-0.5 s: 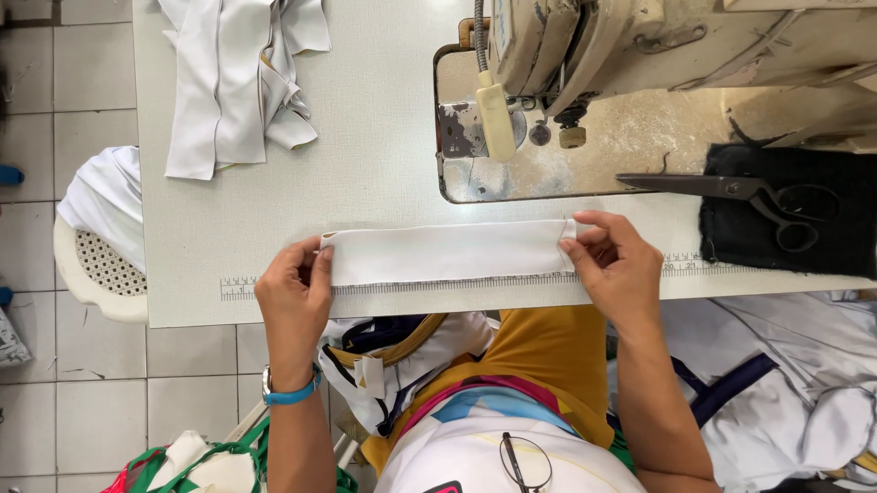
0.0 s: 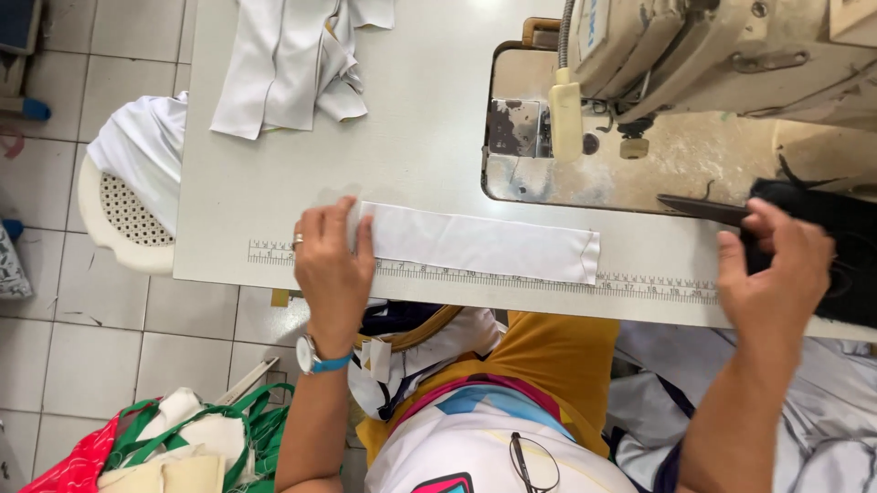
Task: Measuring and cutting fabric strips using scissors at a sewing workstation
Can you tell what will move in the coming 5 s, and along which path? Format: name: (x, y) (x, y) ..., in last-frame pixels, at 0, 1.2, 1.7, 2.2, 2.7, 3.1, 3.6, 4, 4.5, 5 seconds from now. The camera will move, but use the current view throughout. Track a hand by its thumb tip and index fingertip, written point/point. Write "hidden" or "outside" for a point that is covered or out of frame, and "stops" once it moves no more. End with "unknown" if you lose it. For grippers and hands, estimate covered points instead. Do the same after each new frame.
white fabric strip with tan and green inner side: (478, 244) (472, 242) (472, 240) (472, 241) (472, 241) (473, 240) (485, 261) (542, 286) (538, 286) (557, 289)
large dark metal scissors: (747, 219) (709, 272) (713, 276) (713, 278) (718, 278) (823, 237) stops
left hand: (365, 218)/(351, 199) (580, 318)/(591, 280) (580, 318)/(589, 283) (577, 320)/(590, 282) (575, 321)/(589, 283) (569, 244)/(574, 217) (578, 272)/(554, 260) (550, 281)/(535, 276) (523, 258)/(525, 272) (551, 311)/(555, 262)
right hand: (729, 236)/(754, 202) (625, 262)/(647, 268) (627, 263)/(644, 268) (632, 264)/(647, 271) (630, 265)/(649, 269) (747, 221)/(746, 192) (577, 311)/(600, 310) (594, 280)/(581, 293) (601, 265)/(573, 278) (615, 256)/(585, 263)

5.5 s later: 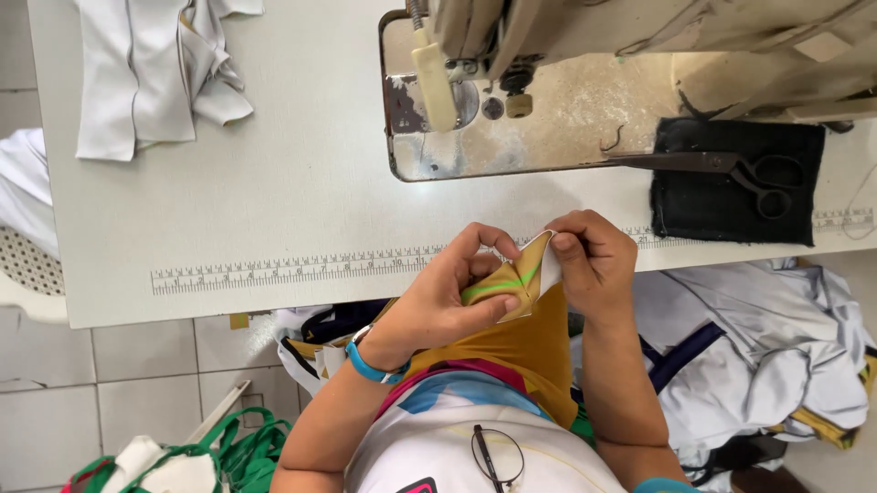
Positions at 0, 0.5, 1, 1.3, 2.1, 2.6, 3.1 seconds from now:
white fabric strip with tan and green inner side: (514, 281) (497, 277) (483, 292) (486, 287) (492, 258) (424, 239) (384, 228)
left hand: (513, 307)/(514, 256) (478, 279)/(496, 219) (487, 325)/(482, 265) (445, 335)/(439, 299) (379, 346)/(383, 330) unknown
right hand: (560, 228)/(548, 235) (541, 296)/(517, 226) (490, 268)/(485, 264) (550, 227)/(550, 218) (612, 190)/(616, 187) (661, 209)/(678, 184) (797, 418)/(801, 440)

